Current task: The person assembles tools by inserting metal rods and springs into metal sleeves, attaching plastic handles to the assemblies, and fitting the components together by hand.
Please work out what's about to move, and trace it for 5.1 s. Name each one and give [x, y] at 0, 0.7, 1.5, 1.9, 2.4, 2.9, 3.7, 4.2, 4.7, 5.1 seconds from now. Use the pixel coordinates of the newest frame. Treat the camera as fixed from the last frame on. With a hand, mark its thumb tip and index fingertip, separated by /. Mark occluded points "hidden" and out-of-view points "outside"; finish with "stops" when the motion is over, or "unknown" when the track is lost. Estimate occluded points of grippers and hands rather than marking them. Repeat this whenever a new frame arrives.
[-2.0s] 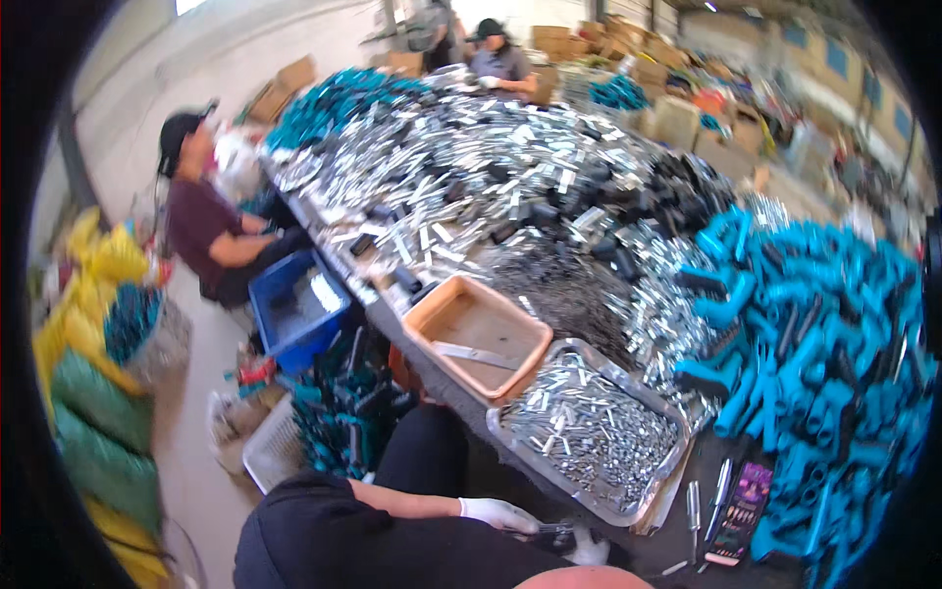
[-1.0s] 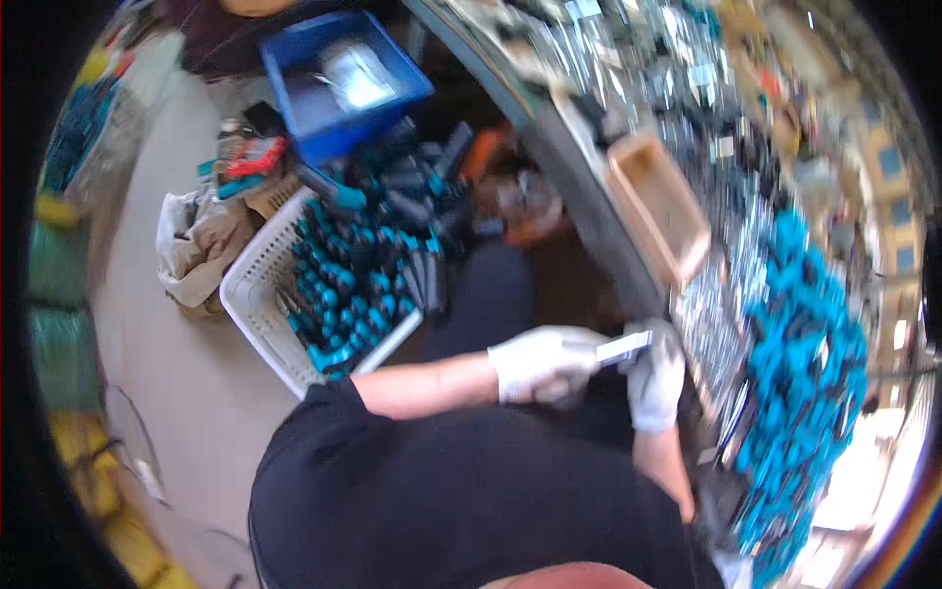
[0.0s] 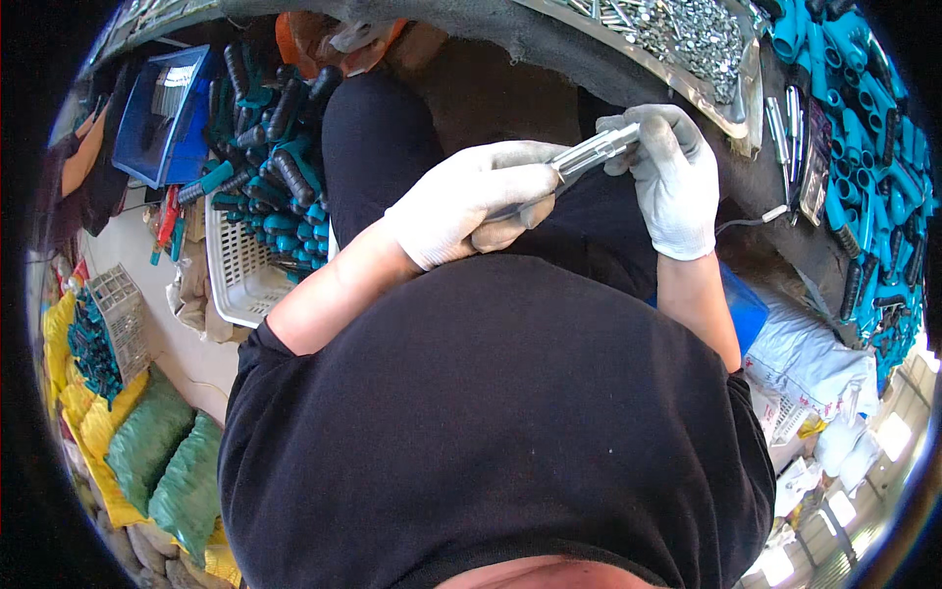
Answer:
metal rod and sleeve assembly: [577, 159] [586, 172] [537, 143] [505, 125] [496, 115] [505, 143] [488, 143] [516, 137] [551, 183] [550, 196]
left hand: [556, 175]/[572, 160] [584, 186]/[592, 172] [527, 152]/[560, 154] [491, 130]/[525, 138] [478, 123]/[516, 127] [487, 154]/[524, 149] [468, 150]/[501, 142] [495, 142]/[528, 135] [531, 191]/[562, 189] [541, 198]/[565, 207]
right hand: [653, 120]/[624, 111] [628, 147]/[612, 145] [642, 74]/[640, 56] outside outside outside outside unknown

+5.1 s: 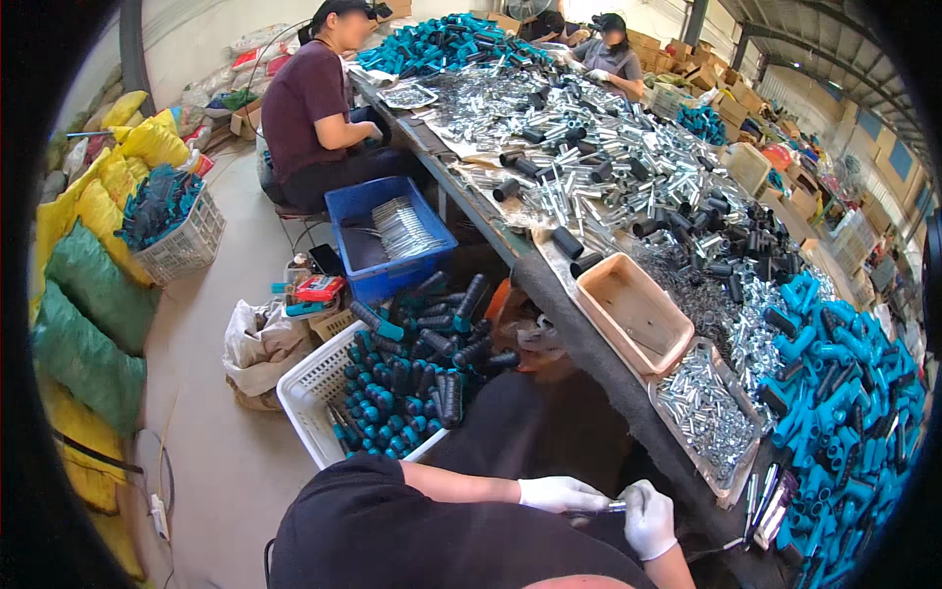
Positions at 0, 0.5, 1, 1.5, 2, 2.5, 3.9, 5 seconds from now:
metal rod and sleeve assembly: [606, 507] [606, 488] [602, 472] [611, 466] [604, 471] [607, 476] [581, 511] [625, 454]
coil spring: [643, 491] [637, 486] [635, 466] [647, 454] [633, 463] [638, 469] hidden hidden
teal slotted plastic tube: hidden hidden hidden hidden hidden [830, 408] [629, 506] [619, 457]
left hand: [606, 504]/[607, 517] [597, 484]/[596, 498] [599, 470]/[590, 486] [607, 460]/[594, 479] [600, 467]/[590, 483] [603, 473]/[590, 492] [613, 488]/[588, 518] [619, 457]/[613, 473]
right hand: [630, 490]/[626, 498] [781, 423]/[783, 421] [788, 392]/[784, 379] [821, 403]/[820, 399] [818, 426]/[817, 423] [817, 422]/[835, 417] [658, 482]/[657, 494] [721, 400]/[720, 384]

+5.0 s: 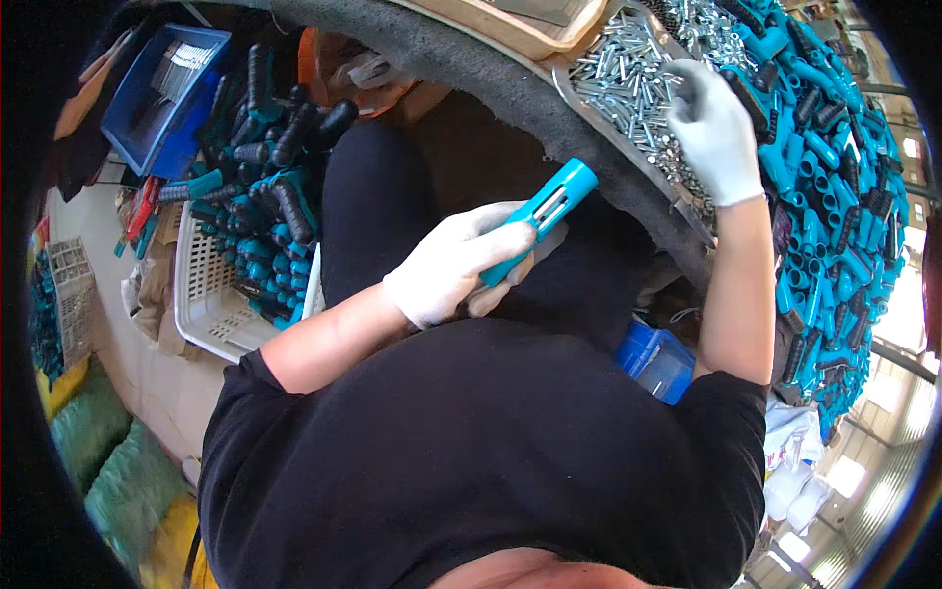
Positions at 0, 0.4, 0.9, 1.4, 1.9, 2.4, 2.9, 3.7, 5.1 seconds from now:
metal rod and sleeve assembly: [546, 211] [554, 225] hidden hidden hidden hidden hidden hidden [493, 297]
teal slotted plastic tube: [539, 218] [546, 232] [559, 244] [558, 235] [547, 200] [557, 230] [573, 228] [486, 195] [572, 214]
left hand: [536, 227]/[539, 241] [551, 250]/[555, 238] [563, 273]/[563, 252] [552, 252]/[565, 258] [542, 232]/[554, 207] [560, 276]/[563, 233] [553, 265]/[548, 278] [454, 233]/[469, 267] [553, 264]/[553, 258]
right hand: [680, 99]/[673, 73] [576, 245]/[574, 231] [582, 265]/[587, 261] [570, 250]/[574, 251] [572, 205]/[572, 210] [565, 238]/[605, 169] [581, 236]/[605, 157] [509, 167]/[513, 98] [685, 156]/[686, 121]

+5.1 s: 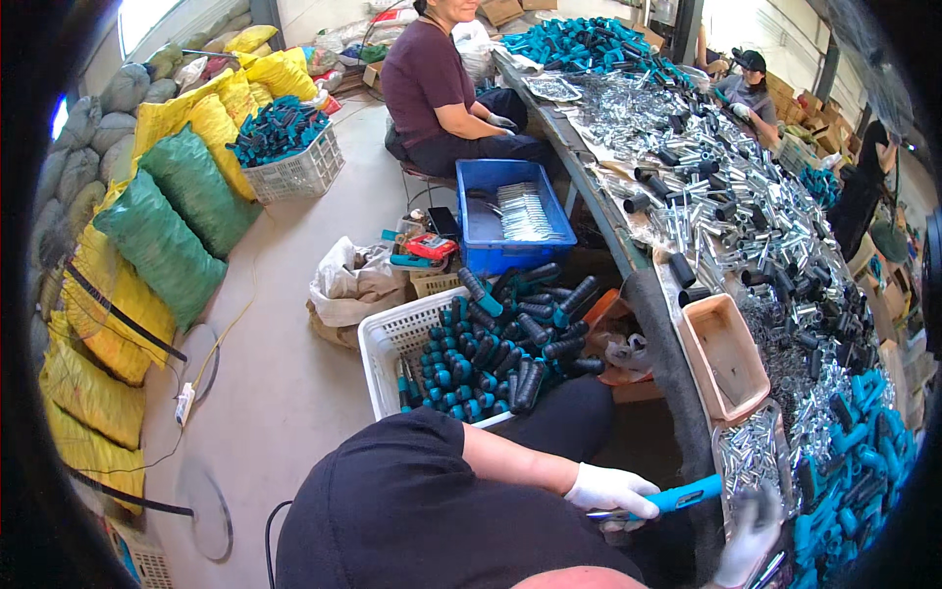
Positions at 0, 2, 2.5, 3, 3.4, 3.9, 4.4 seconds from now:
teal slotted plastic tube: [679, 498] [656, 480] [684, 489] [670, 489] [665, 508] [657, 496] [650, 495]
left hand: [656, 512]/[647, 519] [645, 494]/[641, 502] [662, 516]/[662, 495] [641, 508]/[659, 484] [640, 515]/[642, 514] [641, 509]/[657, 489] [636, 504]/[649, 488]
right hand: [749, 500]/[761, 482] [787, 501]/[791, 490] [672, 506]/[682, 504] [654, 501]/[673, 485] [679, 511]/[701, 478] [735, 497]/[745, 492] [761, 496]/[762, 494]

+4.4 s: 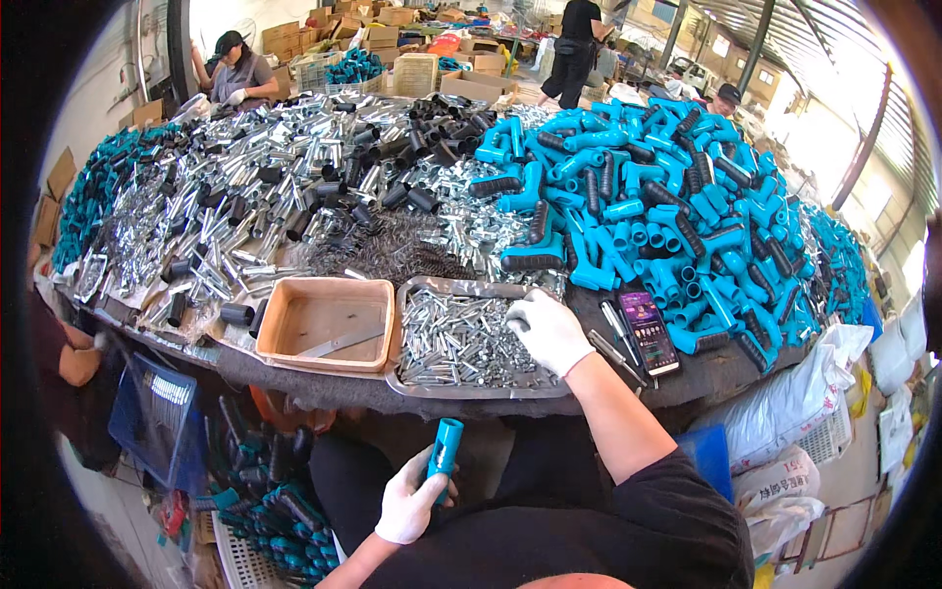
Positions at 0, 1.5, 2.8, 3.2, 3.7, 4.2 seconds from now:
metal rod and sleeve assembly: hidden [433, 510] [440, 507] [428, 478] [388, 474] hidden
teal slotted plastic tube: [443, 454] [434, 443] [427, 441] [381, 422] [364, 408] [383, 424]
black plastic grip sleeve: [421, 199] [421, 199] [421, 199] [421, 199] [421, 199] [427, 175]
left hand: [443, 477]/[437, 448] [434, 467]/[439, 441] [433, 456]/[444, 442] [387, 430]/[396, 414] [356, 408]/[383, 409] [381, 431]/[397, 431]
right hand: [514, 324]/[513, 321] [448, 466]/[446, 458] [456, 516]/[443, 500] [428, 489]/[429, 482] [424, 217]/[420, 215] [422, 190]/[420, 168]

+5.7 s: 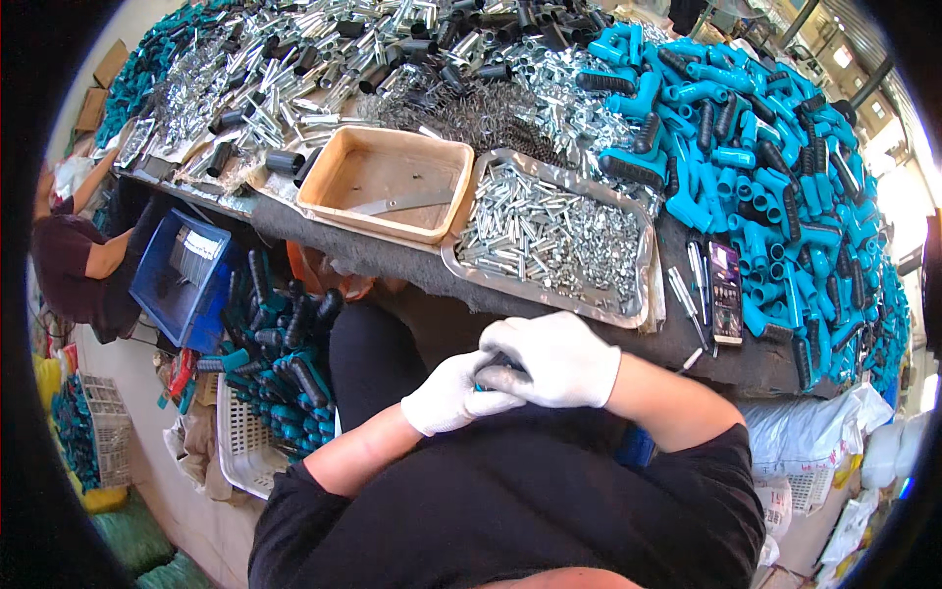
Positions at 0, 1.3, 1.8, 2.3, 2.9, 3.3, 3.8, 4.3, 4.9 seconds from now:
teal slotted plastic tube: [483, 386] hidden [493, 356] [486, 355] [500, 355] [505, 376] hidden hidden hidden
black plastic grip sleeve: [497, 368] [483, 397] [480, 367] [473, 368] [475, 370] [482, 390] [465, 379] [463, 389] [470, 385]
teal and black pistol handle: [652, 140] [652, 140] [659, 126] [666, 110] [587, 308] [570, 347] [552, 365] [535, 330] [543, 333]
left hand: [522, 398]/[517, 367] [505, 423]/[506, 395] [500, 391]/[489, 374] [496, 393]/[486, 374] [494, 398]/[473, 375] [495, 423]/[480, 401] [483, 403]/[470, 376] [483, 408]/[461, 388] [487, 408]/[481, 385]
right hand: [490, 377]/[491, 348] [497, 376]/[488, 358] [615, 130]/[621, 111] [667, 132]/[688, 94] [616, 332]/[601, 271] [598, 378]/[566, 327] [550, 341]/[521, 320] [542, 344]/[587, 394] [550, 325]/[511, 309]

